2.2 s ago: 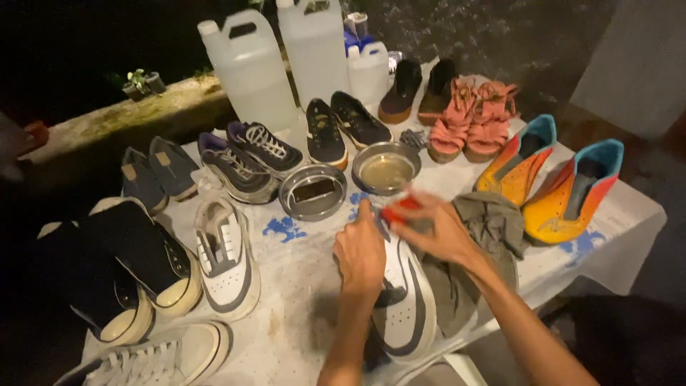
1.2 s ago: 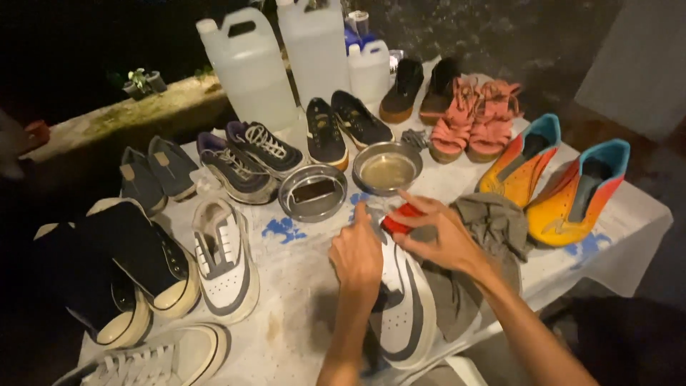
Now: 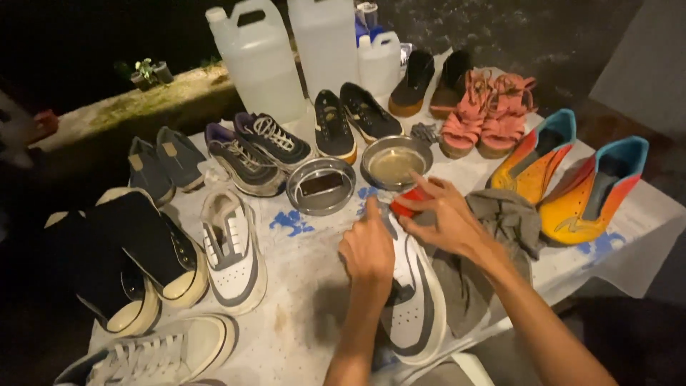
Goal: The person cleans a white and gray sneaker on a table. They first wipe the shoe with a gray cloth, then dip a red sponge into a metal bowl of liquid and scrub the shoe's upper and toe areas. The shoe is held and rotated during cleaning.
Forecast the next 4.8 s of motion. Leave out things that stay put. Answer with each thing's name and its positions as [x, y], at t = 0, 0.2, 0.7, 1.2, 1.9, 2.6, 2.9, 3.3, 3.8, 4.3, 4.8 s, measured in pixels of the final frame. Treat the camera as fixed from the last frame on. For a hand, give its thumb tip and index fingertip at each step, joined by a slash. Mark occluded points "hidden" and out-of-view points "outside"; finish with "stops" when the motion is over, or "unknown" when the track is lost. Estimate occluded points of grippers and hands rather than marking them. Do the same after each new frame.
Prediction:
white and gray sneaker: [409, 285] [415, 287] [409, 284] [403, 285] [421, 280] [399, 273] [398, 273] [394, 279] [400, 268] [393, 253] [378, 245]
red scrubbing sponge: [411, 200] [418, 202] [445, 191] [438, 208] [470, 220] [437, 239] [433, 237] [417, 262] [434, 258] [421, 234] [404, 235]
left hand: [379, 216]/[373, 202] [386, 216]/[384, 199] [379, 215]/[374, 201] [390, 202]/[391, 185] [424, 214]/[398, 186] [423, 337]/[374, 225] [420, 339]/[375, 229] [423, 345]/[368, 228] [424, 337]/[373, 232] [409, 294]/[365, 216] [408, 303]/[344, 209]
right hand: [403, 221]/[395, 201] [408, 221]/[405, 201] [436, 205]/[438, 170] [429, 238]/[431, 197] [494, 231]/[472, 195] [420, 263]/[435, 222] [418, 261]/[431, 225] [400, 290]/[402, 261] [414, 282]/[434, 240] [400, 255]/[416, 222] [391, 252]/[395, 221]

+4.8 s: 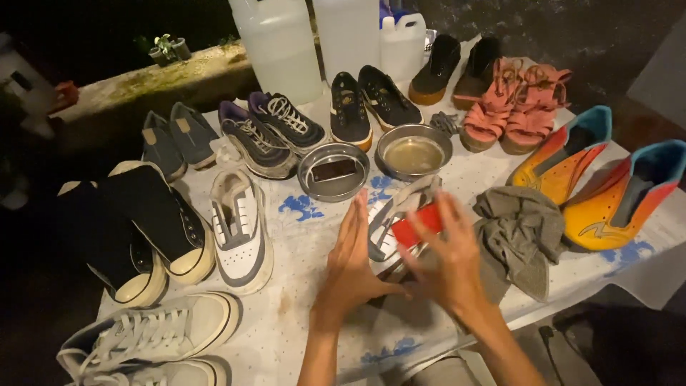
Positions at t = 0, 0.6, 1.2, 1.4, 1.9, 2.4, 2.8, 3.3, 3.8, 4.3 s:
white and gray sneaker: [390, 234] [393, 236] [398, 231] [399, 229] [399, 228] [404, 229] [395, 232] [392, 229] [389, 233] [386, 232]
red scrubbing sponge: [418, 225] [426, 215] [435, 225] [449, 218] [439, 222] [448, 223] [432, 215] [429, 206] [420, 210] [421, 208]
left hand: [417, 295]/[357, 195] [414, 294]/[358, 196] [411, 285]/[363, 194] [419, 286]/[364, 194] [421, 269]/[388, 232] [437, 271]/[396, 184] [404, 273]/[404, 186] [398, 269]/[389, 183] [398, 274]/[382, 181] [395, 277]/[385, 183]
right hand: [403, 242]/[410, 210] [407, 234]/[419, 199] [410, 240]/[431, 211] [428, 226]/[450, 201] [417, 239]/[436, 206] [426, 239]/[444, 208] [408, 235]/[428, 200] [402, 221]/[426, 187] [399, 229]/[408, 203] [404, 228]/[410, 198]

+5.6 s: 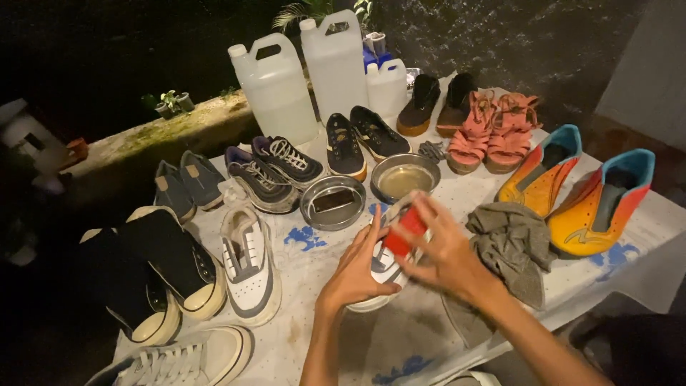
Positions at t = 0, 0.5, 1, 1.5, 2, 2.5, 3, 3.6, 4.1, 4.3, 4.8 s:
red scrubbing sponge: [406, 231] [412, 228] [431, 225] [435, 220] [447, 207] [449, 196] [450, 218] [451, 223] [452, 212] [456, 224] [454, 218]
left hand: [401, 293]/[378, 205] [400, 296]/[378, 205] [399, 296]/[379, 208] [399, 295]/[383, 208] [396, 292]/[388, 210] [394, 291]/[390, 213] stops
right hand: [397, 255]/[388, 225] [398, 249]/[400, 218] [408, 244]/[421, 212] [421, 247]/[420, 218] [438, 237]/[432, 213] [437, 226]/[435, 196] [435, 238]/[437, 210] [437, 243]/[439, 213] [436, 231]/[440, 202] [443, 242]/[444, 217] [438, 235]/[444, 208]

